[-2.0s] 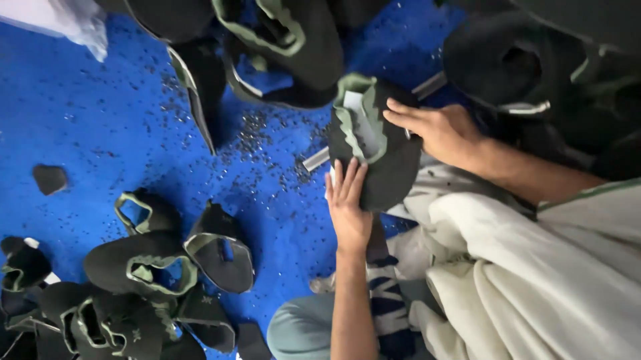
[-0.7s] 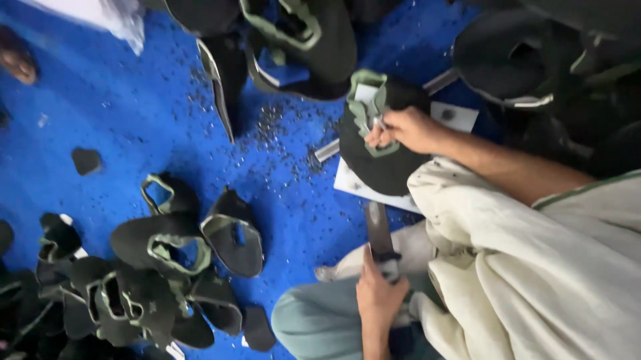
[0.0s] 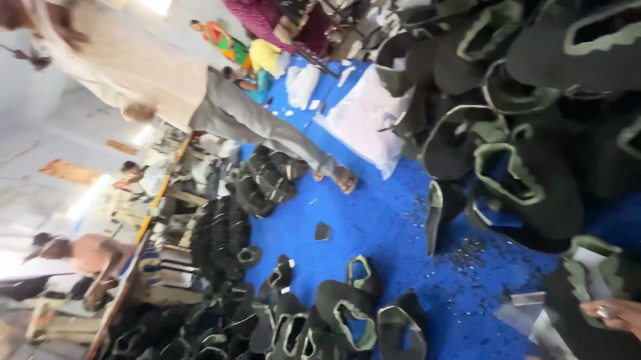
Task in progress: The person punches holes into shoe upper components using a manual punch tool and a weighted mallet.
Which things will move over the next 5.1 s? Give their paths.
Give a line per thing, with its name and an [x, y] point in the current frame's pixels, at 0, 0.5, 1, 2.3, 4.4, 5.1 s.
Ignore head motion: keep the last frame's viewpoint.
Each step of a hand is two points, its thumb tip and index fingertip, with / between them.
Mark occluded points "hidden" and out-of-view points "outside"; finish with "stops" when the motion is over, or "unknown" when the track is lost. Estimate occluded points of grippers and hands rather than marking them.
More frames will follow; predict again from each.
steel hole punch: [603, 312] [613, 319] outside [615, 285] [557, 265] [594, 292]
flat metal bar mallet with cloth-wrapped handle: outside outside outside [581, 356] outside outside
black shoe upper with green trim: [591, 295] [611, 307] [620, 304] [619, 299] [587, 278] [621, 301]
right hand: [612, 326]/[589, 314] [624, 316]/[599, 307] [640, 259]/[632, 265] [618, 284]/[602, 276] [467, 284]/[437, 286] [579, 290]/[577, 290]

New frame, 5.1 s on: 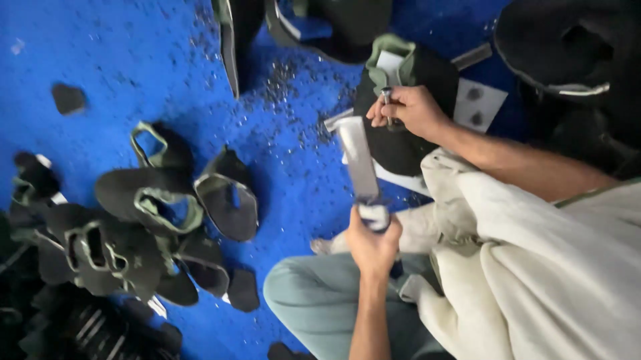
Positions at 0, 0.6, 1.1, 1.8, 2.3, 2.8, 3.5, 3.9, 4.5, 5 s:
steel hole punch: [388, 106] [375, 120] [376, 77] [375, 56] [384, 36] [370, 71] [457, 25] [466, 21] [460, 43] [477, 23]
flat metal bar mallet with cloth-wrapped handle: [371, 205] [364, 205] [298, 309] [291, 302] [351, 193] [331, 228] [371, 243] stops
black shoe upper with green trim: [405, 108] [401, 108] [400, 109] [402, 107] [402, 104] [404, 109] [404, 106] [34, 86] hidden hidden
black shoe upper with green trim: [346, 8] [346, 8] [346, 8] [346, 8] [346, 8] [346, 8] [346, 8] [346, 8] [346, 8] outside
left hand: [393, 211]/[375, 206] [387, 200]/[369, 190] [339, 306]/[276, 290] [346, 280]/[318, 266] [379, 203]/[361, 201] [374, 188]/[354, 180] [374, 188]/[347, 176] [298, 85]/[286, 74] [307, 20]/outside outside
right hand: [378, 108]/[375, 107] [378, 113]/[371, 111] [370, 76]/[365, 81] [371, 58]/[370, 68] [377, 40]/[371, 51] [368, 73]/[365, 63] [454, 31]/[436, 30] [468, 32]/[456, 29] [448, 47]/[436, 47] [446, 43]/[444, 16]

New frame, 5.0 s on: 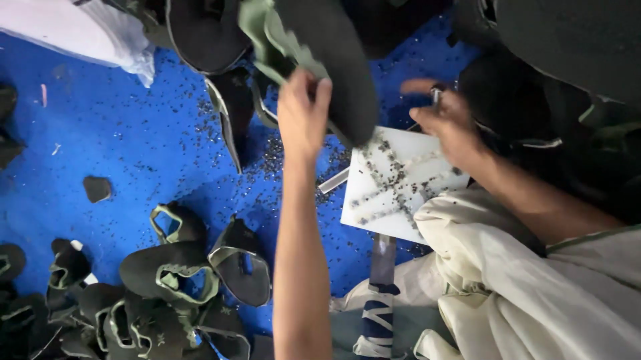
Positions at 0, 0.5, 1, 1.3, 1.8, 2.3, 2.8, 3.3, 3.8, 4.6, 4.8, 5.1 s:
steel hole punch: [437, 96] [426, 153] [402, 114] [430, 202] [431, 116] [420, 109] [388, 150] [394, 171] [399, 152] [390, 150] [387, 124] [388, 150]
flat metal bar mallet with cloth-wrapped handle: [380, 298] [380, 298] [380, 298] [380, 298] [380, 298] [380, 298] [384, 292] [337, 344] [375, 264] [384, 248] [326, 292] outside
black shoe upper with green trim: [316, 65] [371, 207] [367, 134] [388, 173] [386, 163] [386, 163] [391, 162] [393, 168] [389, 162] [388, 163] [387, 163] [391, 170]
left hand: [326, 80]/[314, 88] [363, 242]/[346, 216] [340, 171]/[351, 154] [388, 233]/[401, 202] [350, 196]/[323, 188] [353, 228]/[331, 213] [394, 311]/[364, 281] outside/[330, 314] [402, 281]/[376, 270] [411, 260]/[389, 253] [380, 297]/[345, 292] [387, 307]/[353, 305]
right hand: [413, 115]/[407, 93] [406, 175]/[404, 157] [416, 122]/[374, 105] [444, 201]/[407, 180] [436, 109]/[418, 103] [415, 124]/[406, 118] [389, 163]/[387, 162] [389, 186]/[376, 179] [386, 161]/[382, 166] [388, 161]/[379, 158] [387, 126]/[380, 133] [384, 149]/[379, 150]

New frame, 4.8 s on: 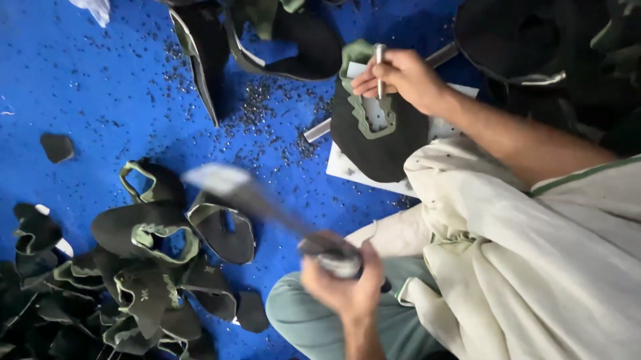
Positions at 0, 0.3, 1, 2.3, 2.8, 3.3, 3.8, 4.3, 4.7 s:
steel hole punch: [380, 70] [380, 99] [367, 76] [355, 90] [357, 130] [351, 105] [349, 87] [350, 78] [348, 101]
flat metal bar mallet with cloth-wrapped handle: [316, 245] [333, 308] [327, 298] [342, 251] [334, 316] [294, 346] [300, 253] [340, 208] [332, 216]
left hand: [372, 248]/[336, 244] [382, 253]/[346, 251] [345, 250]/[336, 236] [377, 242]/[355, 248] [360, 263]/[347, 252] [351, 293]/[311, 295] [359, 233]/[334, 234] [371, 210]/[350, 209] [364, 193]/[342, 191]
right hand: [379, 73]/[371, 81] [376, 98]/[370, 100] [366, 75]/[360, 79] [358, 68]/[353, 86] [358, 134]/[345, 129] [345, 109]/[345, 114] [342, 89]/[340, 97] [341, 89]/[338, 95] [350, 104]/[340, 98]

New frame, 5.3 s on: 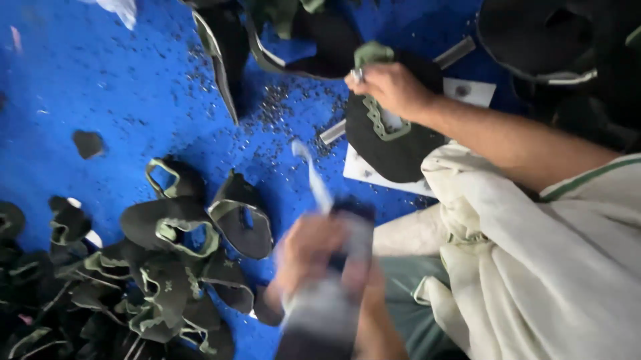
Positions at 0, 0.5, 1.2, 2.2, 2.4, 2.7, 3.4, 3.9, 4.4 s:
steel hole punch: [358, 76] [432, 34] [471, 62] [440, 100] [429, 124] [409, 164] [429, 122] [433, 152] [399, 95]
flat metal bar mallet with cloth-wrapped handle: hidden [387, 279] [390, 261] [390, 261] [390, 261] [390, 261] [390, 261] [390, 261] [393, 252]
black shoe upper with green trim: [393, 115] [396, 120] [105, 175] [134, 132] stops
black shoe upper with green trim: [304, 38] [304, 38] [304, 38] [313, 84] [391, 145] [387, 198] [392, 118] [395, 113] [400, 115]
left hand: [373, 240]/[342, 236] [392, 279]/[368, 274] [315, 163]/[300, 160] [317, 118]/[317, 119] [441, 190]/[428, 168] [368, 200]/[335, 186] [373, 169]/[390, 140] [418, 186]/[412, 156] [413, 254]/[373, 218]
right hand: [357, 85]/[354, 80] [435, 36]/[427, 42] [474, 60]/[458, 52] [428, 116]/[409, 111] [414, 152]/[396, 139] [411, 186]/[383, 168] [438, 123]/[407, 106] [443, 156]/[428, 149] [395, 107]/[392, 109]

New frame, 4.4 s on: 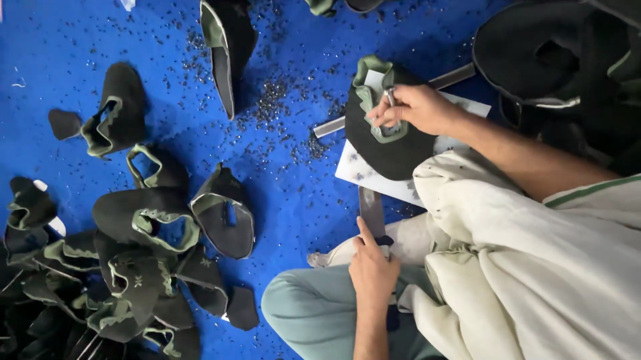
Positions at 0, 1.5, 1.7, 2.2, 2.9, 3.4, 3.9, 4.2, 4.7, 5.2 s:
steel hole punch: [392, 100] [385, 106] [384, 101] [381, 87] [380, 85] [380, 58] [434, 38] [464, 72] [455, 100] [460, 94]
flat metal bar mallet with cloth-wrapped handle: [379, 250] [314, 322] [383, 191] [326, 303] [335, 267] [278, 303] [363, 244] [380, 262] stops
left hand: [393, 257]/[356, 220] [367, 320]/[319, 308] [402, 205]/[379, 197] [382, 288]/[325, 272] [377, 215]/[357, 214] [350, 245]/[325, 241] [380, 254]/[346, 241] [379, 248]/[351, 225] [378, 158]/[342, 143] [377, 156]/[340, 125]
right hand: [386, 111]/[383, 113] [386, 115]/[377, 113] [396, 121]/[380, 113] [382, 95]/[377, 97] [380, 89]/[369, 85] [374, 64]/[374, 70] [431, 39]/[420, 45] [460, 80]/[449, 79] [465, 107]/[456, 101] [473, 96]/[458, 79]

